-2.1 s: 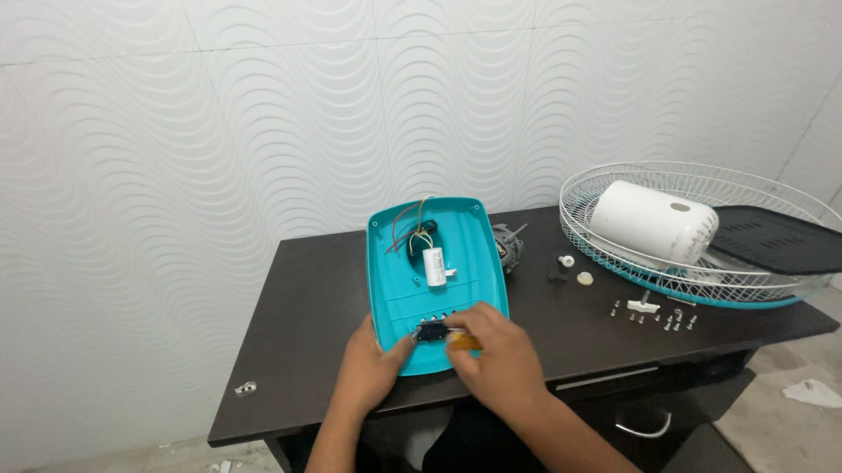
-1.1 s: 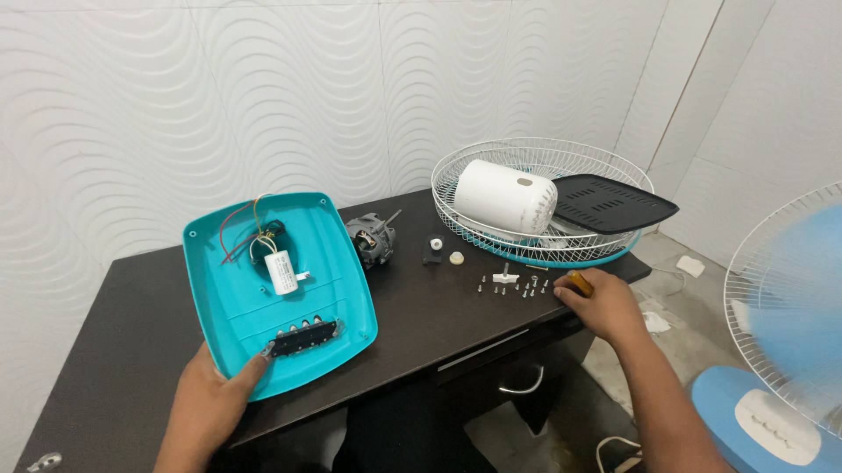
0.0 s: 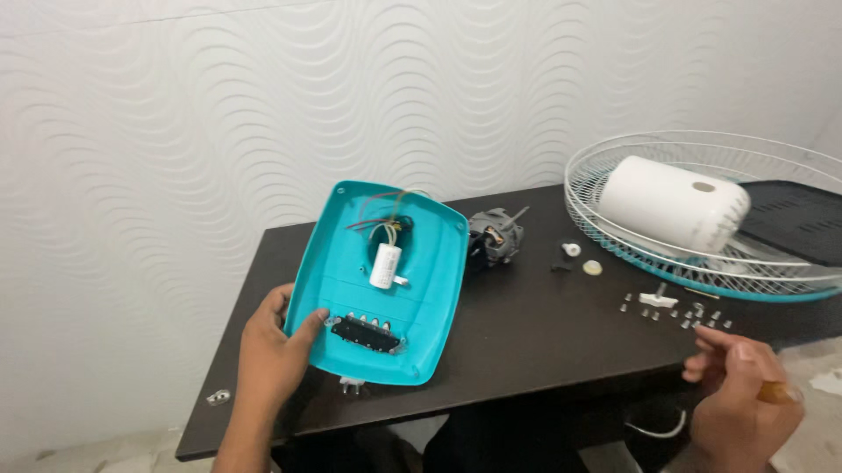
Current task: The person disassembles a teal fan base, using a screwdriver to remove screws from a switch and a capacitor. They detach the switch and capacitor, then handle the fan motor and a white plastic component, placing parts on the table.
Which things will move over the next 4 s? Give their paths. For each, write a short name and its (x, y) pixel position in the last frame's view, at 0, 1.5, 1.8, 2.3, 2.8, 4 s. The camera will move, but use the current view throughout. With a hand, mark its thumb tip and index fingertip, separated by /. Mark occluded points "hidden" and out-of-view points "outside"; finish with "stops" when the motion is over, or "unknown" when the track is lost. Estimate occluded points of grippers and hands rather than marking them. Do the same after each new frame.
teal fan base: (379, 282) (386, 301) (394, 308) (407, 318) (402, 317) (400, 313)
yellow-handled screwdriver: (771, 392) (452, 345) (459, 341) (473, 346) (467, 342) (457, 348)
white cylindrical capacitor: (384, 265) (405, 296) (411, 293) stops
left hand: (321, 311)/(308, 292) (422, 302)/(418, 226) (416, 296)/(424, 222) (422, 301)/(418, 226) (418, 297)/(413, 231) (415, 295)/(408, 230)
right hand: (736, 348)/(703, 341) (460, 347)/(447, 338) (465, 343)/(452, 328) (463, 355)/(453, 332) (459, 351)/(450, 328) (449, 357)/(447, 332)

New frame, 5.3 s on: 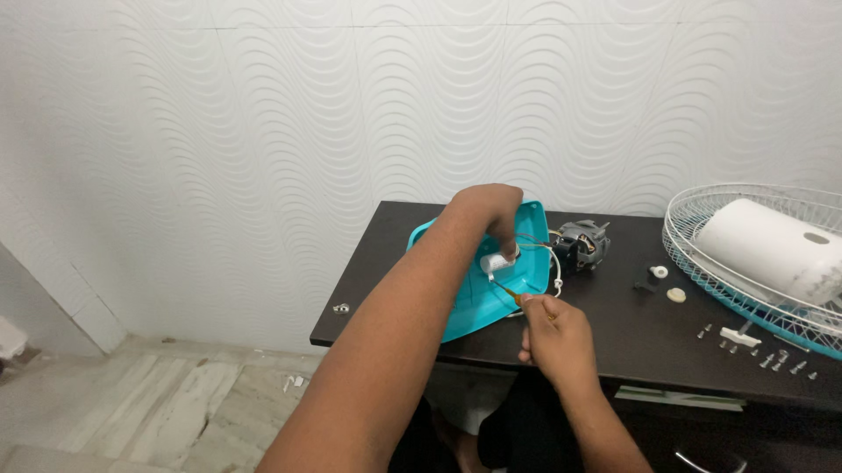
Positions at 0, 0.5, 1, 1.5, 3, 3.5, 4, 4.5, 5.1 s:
left hand: (504, 261)/(506, 212) (500, 265)/(496, 217) (504, 260)/(503, 217) (503, 261)/(503, 216) (496, 264)/(499, 213) (497, 265)/(500, 211) (514, 256)/(513, 187) (524, 268)/(497, 233) (520, 253)/(499, 236)
right hand: (525, 297)/(515, 314) (517, 300)/(510, 309) (512, 305)/(509, 288) (505, 295)/(522, 300) (498, 304)/(503, 290) (501, 303)/(509, 298) (505, 309)/(510, 302) (506, 309)/(513, 299) (507, 302)/(514, 297)

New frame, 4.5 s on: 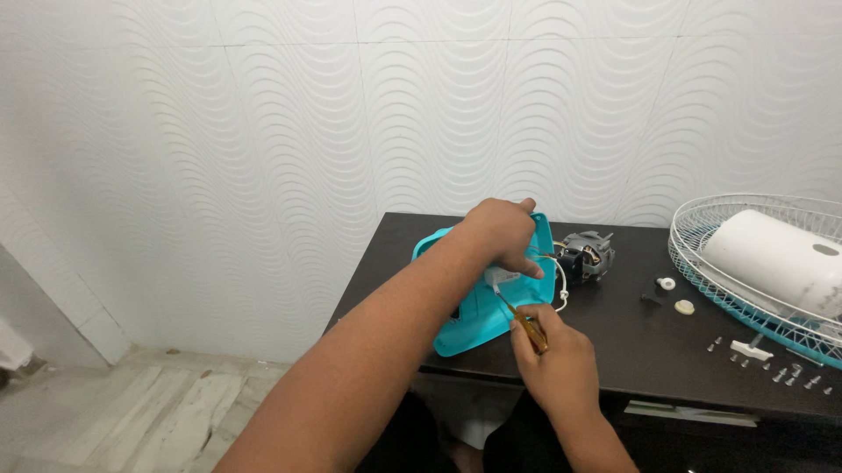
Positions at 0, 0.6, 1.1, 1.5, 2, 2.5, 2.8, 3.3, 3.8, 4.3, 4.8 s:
teal fan base: (487, 289) (485, 281) (488, 278) (482, 273) stops
yellow-handled screwdriver: (525, 323) (526, 318) (529, 323) (527, 323) (520, 327) (520, 338) (522, 328) (533, 330) (555, 327) (573, 326) (570, 325)
white cylindrical capacitor: (501, 275) (501, 275) (505, 271) (508, 269) (509, 271) (506, 279) (506, 279) (507, 281) (515, 283) (531, 295) (535, 295)
left hand: (534, 281)/(507, 244) (530, 265)/(510, 247) (512, 265)/(510, 259) (484, 279)/(501, 253) (488, 284)/(501, 261) (482, 297)/(504, 263) (478, 305)/(496, 257) (484, 294)/(496, 269) (501, 295)/(504, 279) (519, 311)/(520, 297) (518, 312)/(528, 302)
right hand: (515, 323)/(523, 312) (516, 315)/(523, 310) (518, 323)/(520, 306) (517, 323)/(526, 315) (510, 327)/(518, 312) (507, 331)/(504, 312) (508, 326)/(513, 309) (521, 326)/(523, 315) (544, 318)/(539, 312) (559, 315)/(544, 311) (537, 323)/(539, 318)

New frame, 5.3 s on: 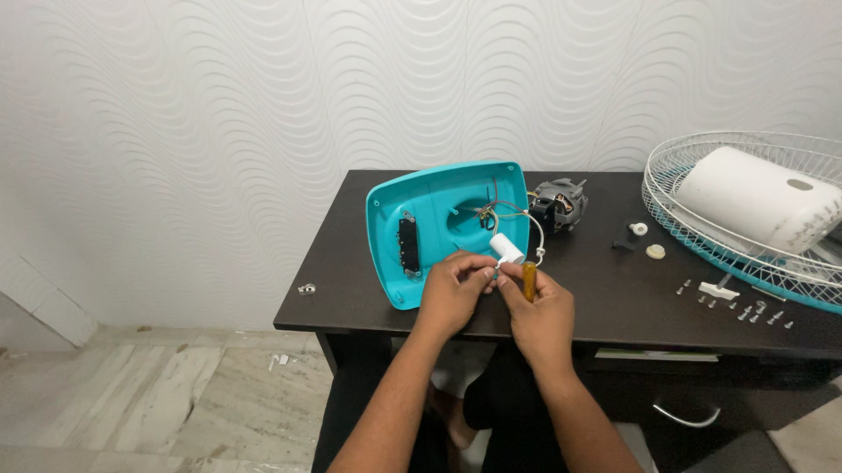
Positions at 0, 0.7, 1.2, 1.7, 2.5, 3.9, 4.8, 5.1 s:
yellow-handled screwdriver: (529, 279) (539, 282) (528, 282) (520, 288) (519, 287) (538, 289) (831, 310) (827, 309)
white cylindrical capacitor: (505, 248) (500, 255) (501, 253) (499, 254) (497, 251) (510, 251) (524, 247) (521, 243)
small silver screw: hidden hidden hidden (500, 272) (497, 271) (505, 272) (717, 299) (802, 309)
left hand: (490, 270)/(496, 265) (499, 271)/(497, 260) (493, 273)/(499, 261) (493, 273)/(498, 264) (493, 274)/(500, 262) (495, 272)/(495, 272) (503, 281)/(501, 285) (507, 277)/(502, 280)
right hand: (502, 277)/(504, 268) (509, 279)/(515, 269) (505, 277)/(510, 260) (500, 280)/(507, 260) (499, 281)/(504, 267) (510, 275)/(512, 273) (815, 316)/(825, 309) (809, 317)/(815, 298)

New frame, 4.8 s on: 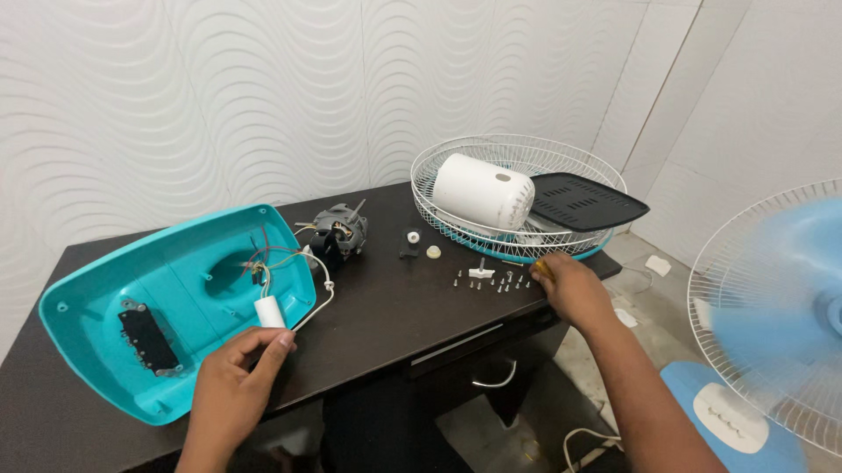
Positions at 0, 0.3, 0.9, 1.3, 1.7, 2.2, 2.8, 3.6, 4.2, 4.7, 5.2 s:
teal fan base: (182, 309) (182, 309) (182, 309) (181, 310) (189, 301) (196, 299) (174, 307) (173, 305) (175, 304) (173, 304) (172, 311)
yellow-handled screwdriver: (541, 268) (539, 267) (434, 353) (312, 284) (313, 281) (310, 295) (299, 310) stops
white cylindrical capacitor: (270, 314) (267, 311) (200, 347) stops
black switch with white buttons: (149, 338) (149, 338) (149, 338) (149, 338) (149, 338) (129, 329) (100, 324) (98, 328) (103, 326) (99, 327) (97, 336)
small silver screw: (469, 290) (521, 278) (521, 278) hidden hidden hidden hidden hidden hidden hidden hidden
left hand: (285, 340)/(288, 343) (287, 335)/(286, 338) (214, 358)/(173, 340) (181, 352)/(76, 342) (154, 341)/(68, 322) (154, 343)/(92, 327) (118, 336)/(67, 327) (103, 377)/(69, 347) (122, 367)/(69, 334) (120, 369)/(67, 336) (113, 367)/(69, 346)
right hand: (534, 275)/(538, 268) (532, 277)/(532, 261) (458, 312)/(417, 313) (280, 293)/(295, 243) (279, 309)/(304, 251) (281, 308)/(307, 271) (267, 330)/(293, 300) stops

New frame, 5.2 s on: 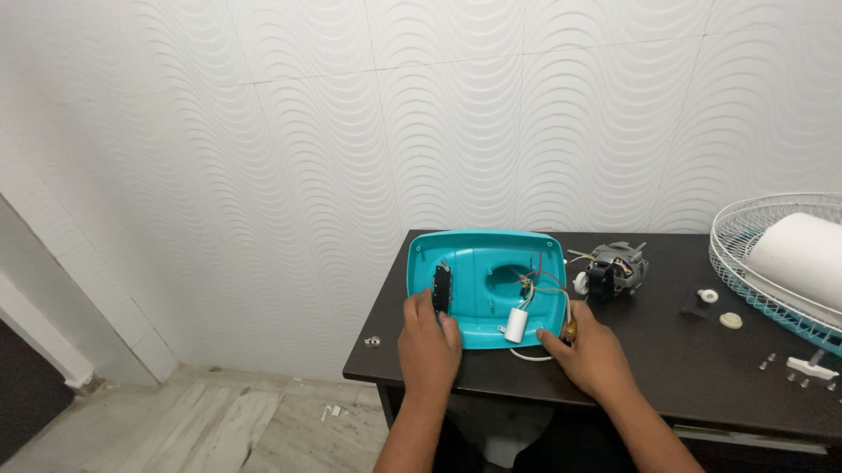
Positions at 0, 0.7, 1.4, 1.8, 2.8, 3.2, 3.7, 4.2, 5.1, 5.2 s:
yellow-handled screwdriver: (570, 328) (570, 326) (573, 329) (599, 324) (569, 343) (572, 330) (560, 334) stops
black switch with white buttons: (441, 289) (442, 284) (464, 309) (488, 323) (520, 340) (528, 344) (523, 347) stops
left hand: (443, 314)/(426, 290) (451, 285)/(430, 272) (449, 295)/(462, 286) (472, 309)/(487, 299) (504, 339)/(500, 322) (519, 354)/(510, 321) (513, 353)/(509, 324) (515, 352)/(505, 319) (517, 359)/(511, 323) (516, 360)/(507, 325)
right hand: (541, 333)/(562, 312) (537, 333)/(560, 312) (535, 332)/(559, 315) (569, 307)/(571, 312) (533, 355)/(534, 329) (532, 361)/(537, 323) (525, 362)/(526, 326) (533, 362)/(527, 325) (528, 360)/(531, 332) (533, 366)/(528, 334)

